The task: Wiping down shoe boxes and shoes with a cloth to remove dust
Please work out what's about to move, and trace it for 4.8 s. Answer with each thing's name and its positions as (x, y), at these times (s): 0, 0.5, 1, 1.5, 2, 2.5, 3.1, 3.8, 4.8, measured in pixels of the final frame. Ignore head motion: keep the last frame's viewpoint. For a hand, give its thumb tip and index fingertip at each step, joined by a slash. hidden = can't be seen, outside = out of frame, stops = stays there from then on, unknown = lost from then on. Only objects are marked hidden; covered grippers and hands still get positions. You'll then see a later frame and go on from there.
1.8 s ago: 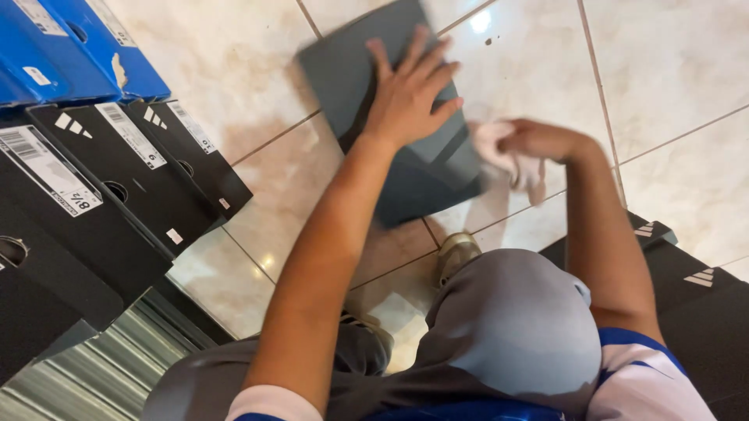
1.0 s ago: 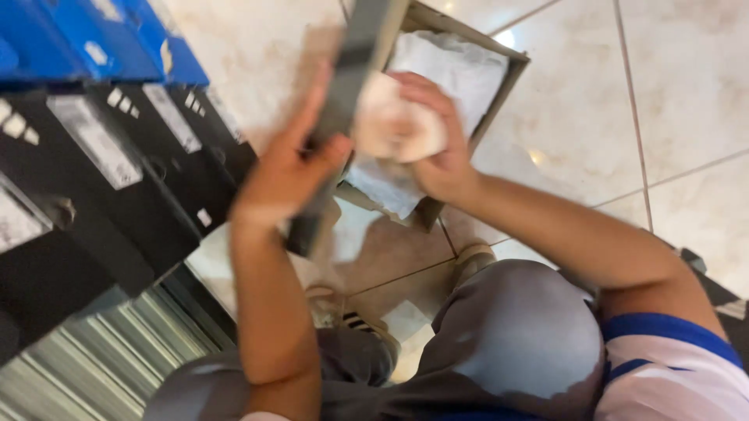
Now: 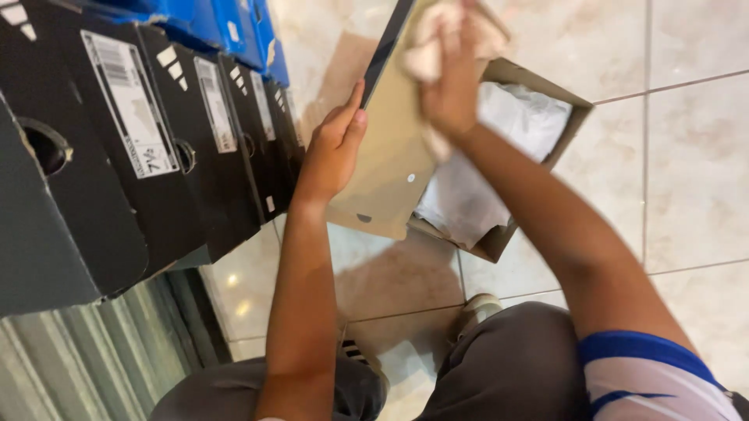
pale peach cloth: (451, 44) (459, 49) (639, 221) (548, 216) outside hidden (92, 363) outside outside
dark shoe box with gray stripes: (462, 150) (482, 144) (542, 143) (523, 146) outside hidden hidden hidden hidden
left hand: (362, 118)/(363, 83) (390, 125)/(387, 86) (482, 170)/(481, 114) (472, 181)/(442, 146) (597, 326)/(506, 157) outside outside outside (478, 142)/(450, 128)
right hand: (417, 68)/(442, 22) (439, 72)/(443, 32) (614, 171)/(605, 190) (518, 184)/(526, 192) outside unknown

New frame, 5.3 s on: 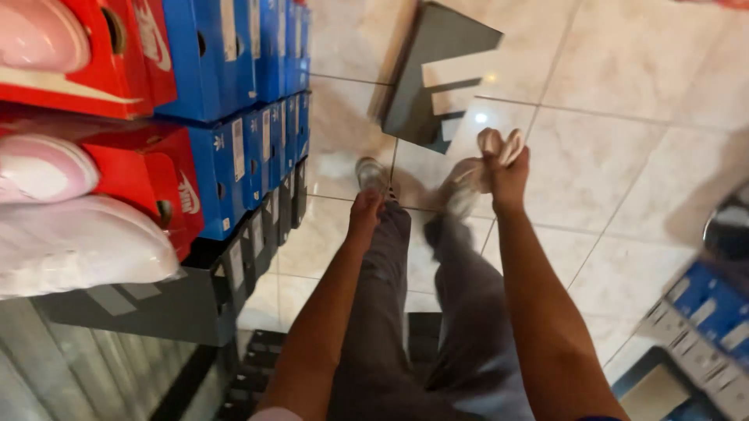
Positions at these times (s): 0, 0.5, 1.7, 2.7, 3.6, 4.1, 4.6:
pale peach cloth: (494, 154) (486, 57) outside (161, 317) (80, 182) outside outside
black shoe box with white stripes: (440, 76) (445, 97) (200, 358) (85, 319) (19, 399) stops
white plastic-wrapped sneaker: (82, 246) (82, 246) (82, 246) (82, 246) (42, 218) (24, 252) outside
left hand: (381, 195)/(375, 191) (408, 133)/(408, 141) outside (168, 364)/(230, 368) (97, 227)/(105, 238) (30, 265)/(120, 265) outside
right hand: (487, 153)/(510, 143) (483, 33)/(494, 16) outside/(19, 404) (139, 343)/(117, 284) (31, 187)/outside outside outside

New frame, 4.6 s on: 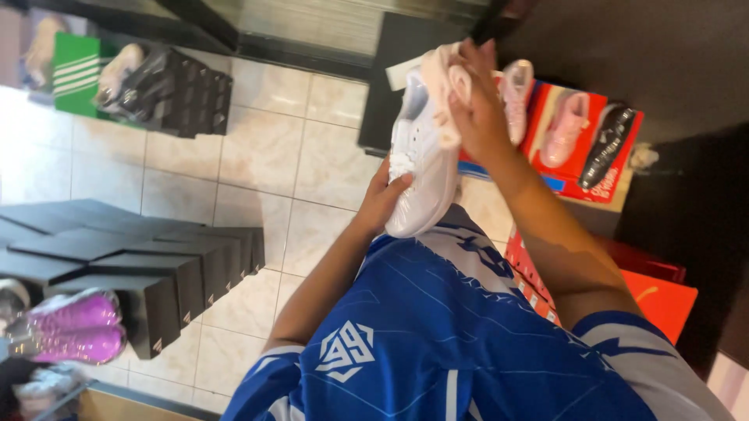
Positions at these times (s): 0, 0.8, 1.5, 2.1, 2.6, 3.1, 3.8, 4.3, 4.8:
pale peach cloth: (445, 84) (267, 244) (266, 123) (363, 191) (260, 283) (224, 345) (293, 285) (430, 196) (459, 167)
white plastic-wrapped sneaker: (421, 158) (229, 196) (264, 221) (276, 197) (214, 227) (222, 217) (291, 164) (357, 111) (432, 51)
left hand: (409, 181)/(402, 148) (249, 229)/(242, 167) (266, 265)/(282, 186) (257, 236)/(272, 160) (222, 240)/(233, 180) (218, 225)/(241, 196) (259, 176)/(305, 164) (366, 115)/(317, 95) (436, 81)/(410, 50)
right hand: (453, 94)/(448, 64) (282, 278)/(262, 235) (298, 134)/(247, 106) (357, 179)/(360, 140) (270, 321)/(254, 300) (237, 376)/(209, 334) (304, 324)/(281, 314) (432, 184)/(432, 167) (460, 157)/(457, 140)

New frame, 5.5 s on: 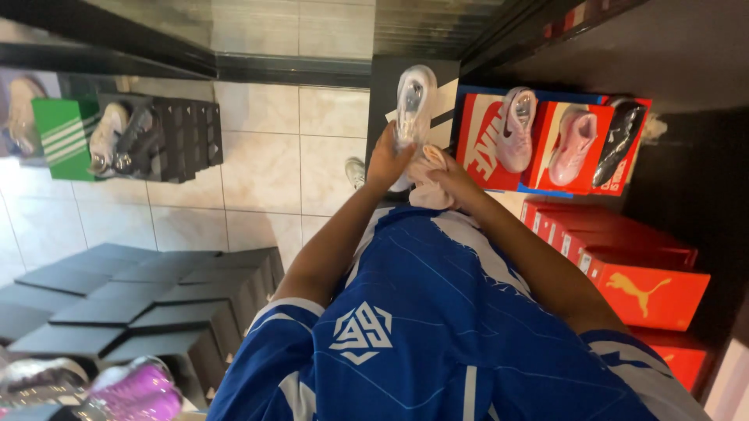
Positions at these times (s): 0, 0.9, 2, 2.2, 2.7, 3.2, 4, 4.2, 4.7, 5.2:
pale peach cloth: (429, 178) (437, 168) (424, 167) (432, 167) (441, 181) (354, 334) (235, 414) (184, 390) (120, 369) (113, 399)
pair of purple sneakers: (131, 392) (131, 392) (131, 392) (131, 392) (131, 392) (131, 392) (131, 392) (131, 392) (144, 380) (129, 408)
left hand: (417, 146)/(394, 120) (411, 121)/(393, 88) (406, 125)/(394, 109) (394, 122)/(381, 105) (345, 176)/(355, 170) (357, 336)/(327, 325) outside outside/(207, 414) (147, 405)/(172, 397) outside/(142, 412)
right hand: (420, 174)/(428, 146) (438, 164)/(442, 130) (420, 164)/(423, 133) (429, 163)/(435, 144) (446, 170)/(443, 153) (357, 342)/(330, 325) (234, 420)/(224, 405) (182, 395)/(176, 380) (120, 377)/(113, 364) (120, 405)/(104, 397)

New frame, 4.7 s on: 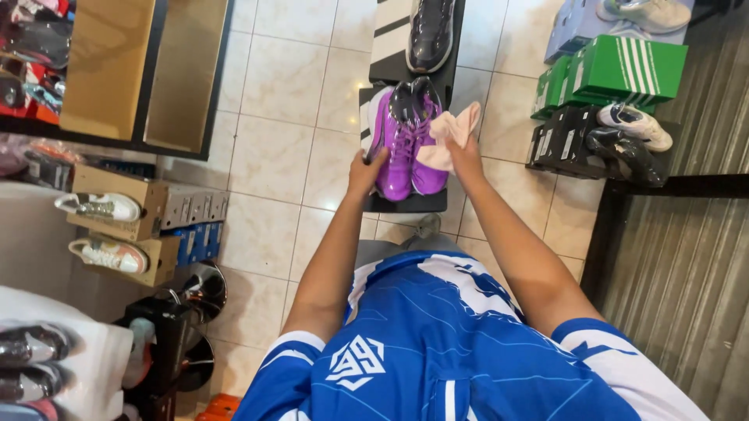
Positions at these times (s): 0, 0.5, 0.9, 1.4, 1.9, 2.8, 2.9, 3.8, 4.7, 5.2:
pale peach cloth: (451, 137) (439, 147) (475, 146) (530, 165) (524, 255) (484, 305) (396, 290) (285, 248) (434, 334) (498, 246)
pair of purple sneakers: (410, 140) (403, 141) (411, 155) (426, 182) (455, 209) (401, 247) (337, 228) (357, 168) (393, 260) (389, 240)
left hand: (389, 148)/(365, 150) (390, 150)/(378, 137) (384, 168)/(385, 135) (389, 209)/(387, 157) (426, 248)/(411, 193) (309, 220)/(355, 148) (267, 202)/(330, 144) (284, 217)/(314, 161) (325, 244)/(341, 164) (349, 260)/(362, 178)
right hand: (445, 140)/(454, 125) (428, 151)/(442, 133) (470, 139)/(518, 132) (513, 176)/(517, 154) (439, 255)/(461, 237) (337, 235)/(367, 213) (317, 232)/(346, 208) (261, 263)/(262, 228) (387, 321)/(391, 270) (472, 251)/(480, 231)

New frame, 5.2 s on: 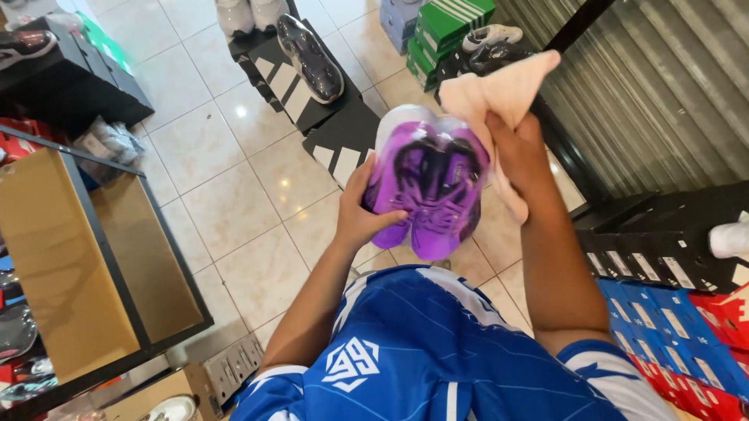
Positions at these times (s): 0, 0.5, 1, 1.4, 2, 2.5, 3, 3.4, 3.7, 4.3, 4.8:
pale peach cloth: (501, 103) (406, 120) (506, 114) (504, 129) (488, 132) (434, 172) (411, 173) (488, 145) (471, 137) (383, 143) (394, 157)
pair of purple sneakers: (427, 184) (418, 162) (415, 130) (422, 140) (405, 141) (376, 158) (374, 157) (430, 164) (423, 173) (281, 125) (276, 89)
left hand: (413, 221)/(374, 155) (401, 195)/(370, 154) (406, 179)/(347, 118) (363, 150)/(368, 133) (347, 158)/(344, 132) (349, 152)/(348, 120) (357, 154)/(359, 135) (388, 162)/(380, 146) (376, 188)/(353, 174) (244, 131)/(255, 135) (244, 87)/(254, 92)
right hand: (489, 121)/(481, 109) (408, 168)/(375, 124) (466, 133)/(461, 116) (449, 158)/(465, 121) (468, 146)/(468, 128) (418, 194)/(426, 176) (389, 237)/(377, 216) (499, 155)/(464, 142) (471, 157)/(452, 156) (381, 132)/(394, 139) (388, 149)/(406, 156)

